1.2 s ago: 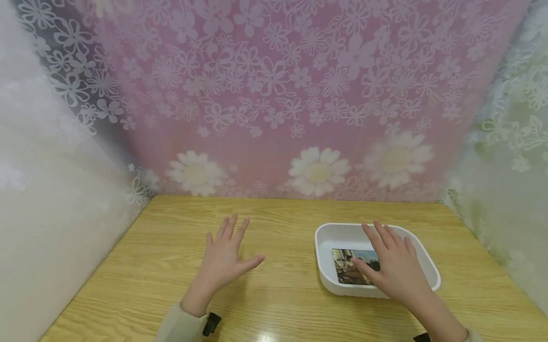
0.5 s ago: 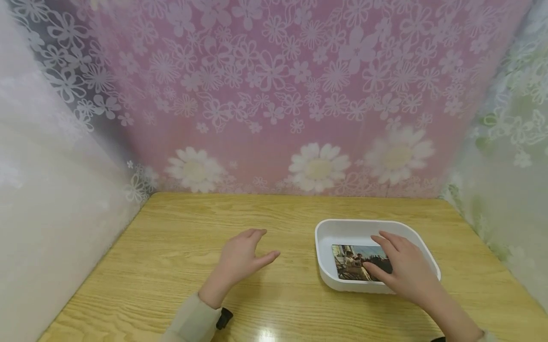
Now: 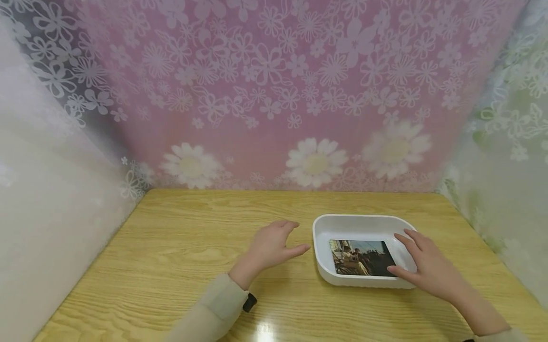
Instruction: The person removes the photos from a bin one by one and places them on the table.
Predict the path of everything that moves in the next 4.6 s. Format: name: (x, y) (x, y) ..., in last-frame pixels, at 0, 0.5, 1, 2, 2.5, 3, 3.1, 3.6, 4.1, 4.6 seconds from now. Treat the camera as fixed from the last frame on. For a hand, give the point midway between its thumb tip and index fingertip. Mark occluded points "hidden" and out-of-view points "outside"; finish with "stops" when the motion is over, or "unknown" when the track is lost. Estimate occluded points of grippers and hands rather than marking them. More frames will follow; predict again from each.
photo of outdoor scene with blue sky: (361, 258) (361, 258) (361, 258) (364, 257) (365, 259) (364, 256) (363, 255) (363, 252) (364, 251) (364, 234)
left hand: (310, 234) (346, 231) (370, 227) (365, 245) (366, 247) (368, 235) (367, 234) (367, 236) (367, 232) (360, 217)
right hand: (396, 251) (406, 253) stops

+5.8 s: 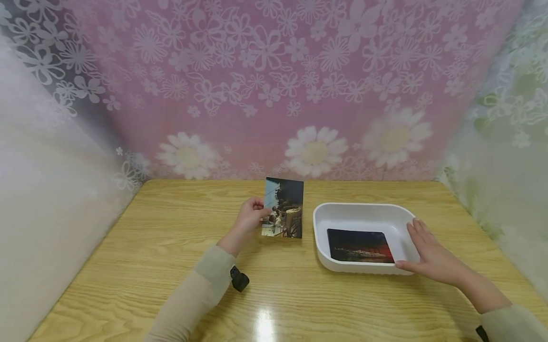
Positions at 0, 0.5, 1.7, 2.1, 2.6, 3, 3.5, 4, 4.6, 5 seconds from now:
photo of outdoor scene with blue sky: (283, 208) (281, 215) (283, 223) stops
left hand: (275, 207) (272, 215) (272, 224) (277, 221) (305, 205) (334, 207) (362, 211) (366, 221) (366, 241) (363, 243)

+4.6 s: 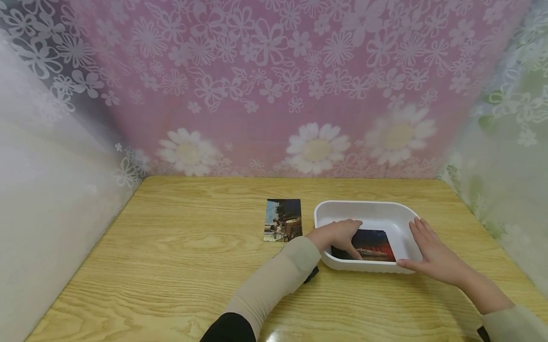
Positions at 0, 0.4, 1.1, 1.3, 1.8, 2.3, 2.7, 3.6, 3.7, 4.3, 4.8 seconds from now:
dark photo of ship at sunset: (362, 245) (362, 245) (362, 244) (364, 243) (364, 242) (365, 243) (367, 242) (329, 204) (314, 203) (251, 207) (240, 210)
left hand: (368, 239) (364, 241) (365, 236) (367, 230) (368, 225) (372, 230) (372, 226) (315, 195) (302, 194) (246, 202) (237, 208)

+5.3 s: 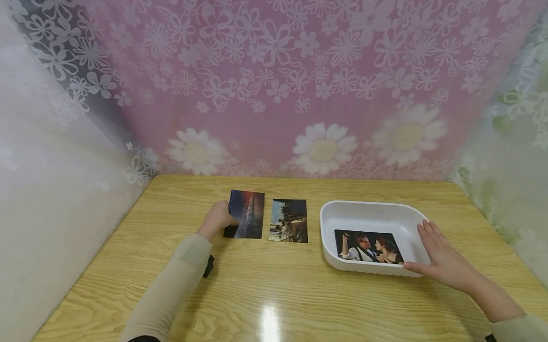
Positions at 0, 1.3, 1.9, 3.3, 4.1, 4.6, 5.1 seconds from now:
left hand: (242, 218) (283, 207) (343, 208) (366, 246) (366, 238) (368, 230) (370, 228)

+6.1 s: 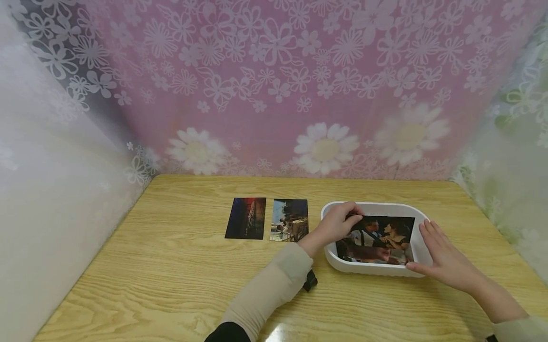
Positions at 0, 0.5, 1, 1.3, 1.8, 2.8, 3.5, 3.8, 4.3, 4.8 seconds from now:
photo of dancing couple: (377, 234) (362, 198) (305, 188) (269, 188) (220, 195) (203, 215) stops
left hand: (368, 217) (340, 191) (292, 190) (259, 195) (212, 202) (199, 219) (201, 223) (206, 214) (260, 192) (322, 202)

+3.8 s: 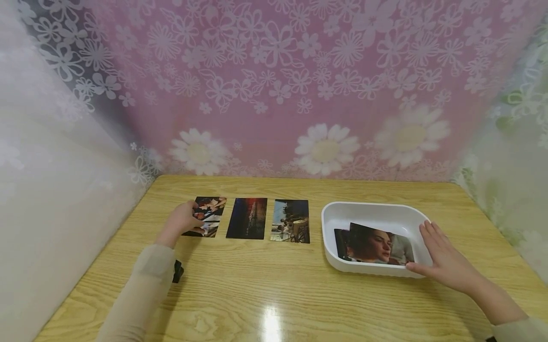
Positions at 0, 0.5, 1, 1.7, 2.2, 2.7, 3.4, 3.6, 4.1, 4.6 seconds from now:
left hand: (208, 214) (261, 192) (322, 202) (369, 210) (378, 220) (376, 238) (371, 245) (371, 244) (374, 233) (375, 228)

